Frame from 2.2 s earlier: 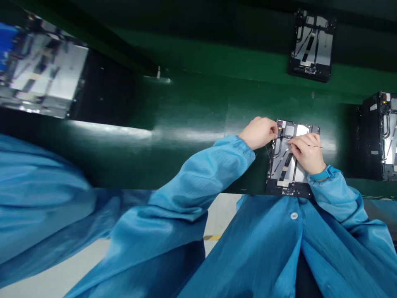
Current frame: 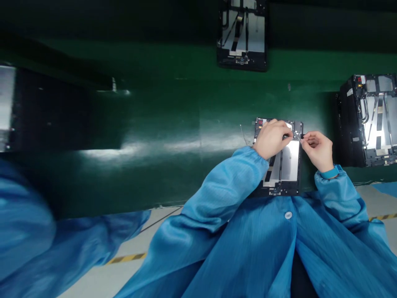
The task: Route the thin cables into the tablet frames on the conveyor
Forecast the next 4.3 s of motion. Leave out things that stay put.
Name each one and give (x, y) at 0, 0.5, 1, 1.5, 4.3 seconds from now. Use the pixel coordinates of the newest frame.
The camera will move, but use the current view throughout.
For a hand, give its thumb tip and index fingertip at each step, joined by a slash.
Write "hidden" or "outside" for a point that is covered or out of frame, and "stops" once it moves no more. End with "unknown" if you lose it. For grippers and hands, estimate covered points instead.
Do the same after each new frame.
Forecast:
black tablet frame with silver panel: (279, 157) (280, 157) (280, 157) (279, 157) (277, 146)
left hand: (291, 137)/(291, 139) (290, 136)/(291, 140) (294, 134)/(293, 136) (292, 135)/(292, 137) (342, 158)/(328, 156)
right hand: (301, 140)/(303, 138) (303, 142)/(306, 141) (297, 135)/(302, 132) (295, 137)/(299, 134) (295, 138)/(294, 140)

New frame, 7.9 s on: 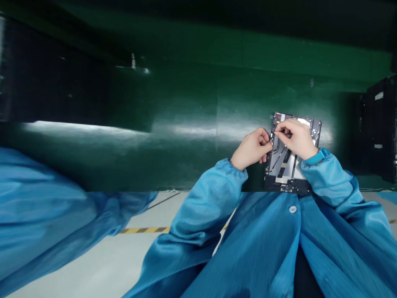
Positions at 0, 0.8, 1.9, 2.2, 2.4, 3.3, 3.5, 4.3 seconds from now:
black tablet frame with silver panel: (293, 154) (292, 155) (293, 155) (293, 156) (283, 152) (136, 125) stops
black tablet frame with silver panel: hidden (379, 32) (379, 32) (379, 32) (379, 32) (379, 32) (379, 32) (375, 13)
left hand: (271, 147)/(268, 142) (271, 142)/(267, 130) (272, 129)/(270, 126) (278, 150)/(279, 136) (266, 142)/(264, 124) (222, 85)/(219, 72) (311, 80)/(312, 68) (323, 37)/(337, 24)
right hand: (277, 132)/(275, 135) (280, 127)/(277, 127) (310, 132)/(313, 123) (300, 154)/(310, 135) (295, 145)/(307, 125) (297, 127)/(297, 117) (295, 128)/(293, 119) (290, 124)/(287, 118)

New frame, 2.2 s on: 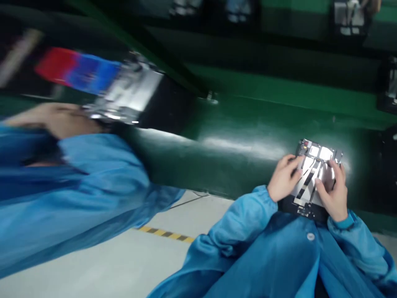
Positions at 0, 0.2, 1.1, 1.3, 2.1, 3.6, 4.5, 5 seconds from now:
black tablet frame with silver panel: (312, 179) (303, 173) (203, 138) stops
black tablet frame with silver panel: (390, 84) (390, 84) (390, 84) (390, 84) (385, 74) (310, 181) (314, 184) (305, 189)
left hand: (298, 171)/(300, 159) (288, 162)/(288, 147) (262, 115)/(262, 106) (331, 114)/(333, 106) (343, 85)/(354, 76) (287, 172)/(290, 173) (291, 151)/(294, 148) (306, 156)/(304, 156)
right hand: (318, 178)/(329, 161) (314, 169)/(326, 152) (316, 153)/(317, 144) (314, 153)/(313, 146) (310, 149)/(308, 144) (314, 131)/(319, 134) (311, 150)/(307, 150) (315, 159)/(316, 159)

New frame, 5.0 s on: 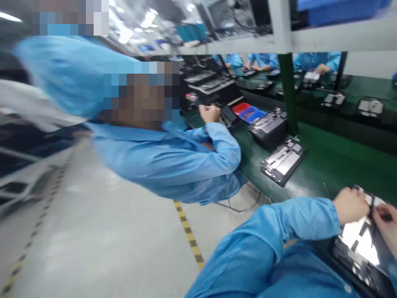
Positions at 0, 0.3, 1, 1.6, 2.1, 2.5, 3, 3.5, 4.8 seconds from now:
black tablet frame with silver panel: (365, 236) (366, 231) (369, 219) (376, 219) (374, 217) (374, 217) (376, 217) (372, 217) (373, 219)

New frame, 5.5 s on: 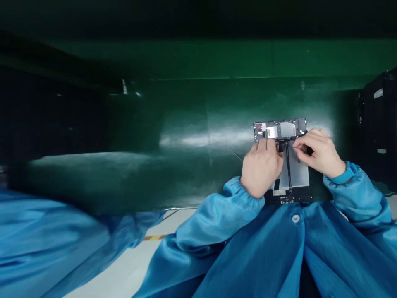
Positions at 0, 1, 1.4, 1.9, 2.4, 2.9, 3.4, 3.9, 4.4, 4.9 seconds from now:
left hand: (272, 155)/(274, 152) (295, 138)/(293, 140) (303, 140)/(304, 140) (295, 135)/(294, 137) (297, 135)/(296, 138) (241, 175)/(246, 175) (250, 172)/(233, 146) (264, 180)/(258, 155) (262, 167)/(256, 150) (262, 165)/(255, 148)
right hand: (297, 146)/(293, 149) (308, 140)/(312, 138) (305, 139)/(311, 136) (298, 139)/(304, 132) (299, 139)/(305, 134) (287, 148)/(284, 140) (270, 172)/(271, 179) (259, 163)/(258, 168) (262, 156)/(257, 162) (260, 144)/(255, 149)

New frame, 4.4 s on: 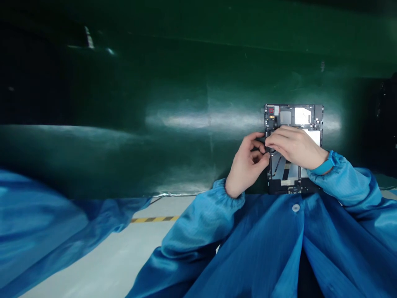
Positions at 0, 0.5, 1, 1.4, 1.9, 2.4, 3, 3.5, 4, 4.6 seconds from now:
black tablet frame with silver panel: (293, 149) (293, 150) (294, 149) (294, 149) (294, 151) (294, 150) (295, 151) (277, 143) (142, 109) (142, 109)
left hand: (270, 155)/(264, 136) (269, 153)/(263, 134) (269, 148)/(261, 134) (267, 134)/(259, 118) (272, 128)/(261, 119) (269, 131)/(261, 120) (271, 125)/(263, 119) (256, 135)/(251, 114) (230, 102)/(226, 77) (382, 157)/(386, 121)
right hand: (271, 143)/(264, 149) (270, 130)/(264, 135) (268, 128)/(263, 133) (275, 121)/(269, 124) (278, 121)/(270, 124) (281, 122)/(272, 123) (293, 119)/(284, 111) (300, 145)/(302, 133) outside outside

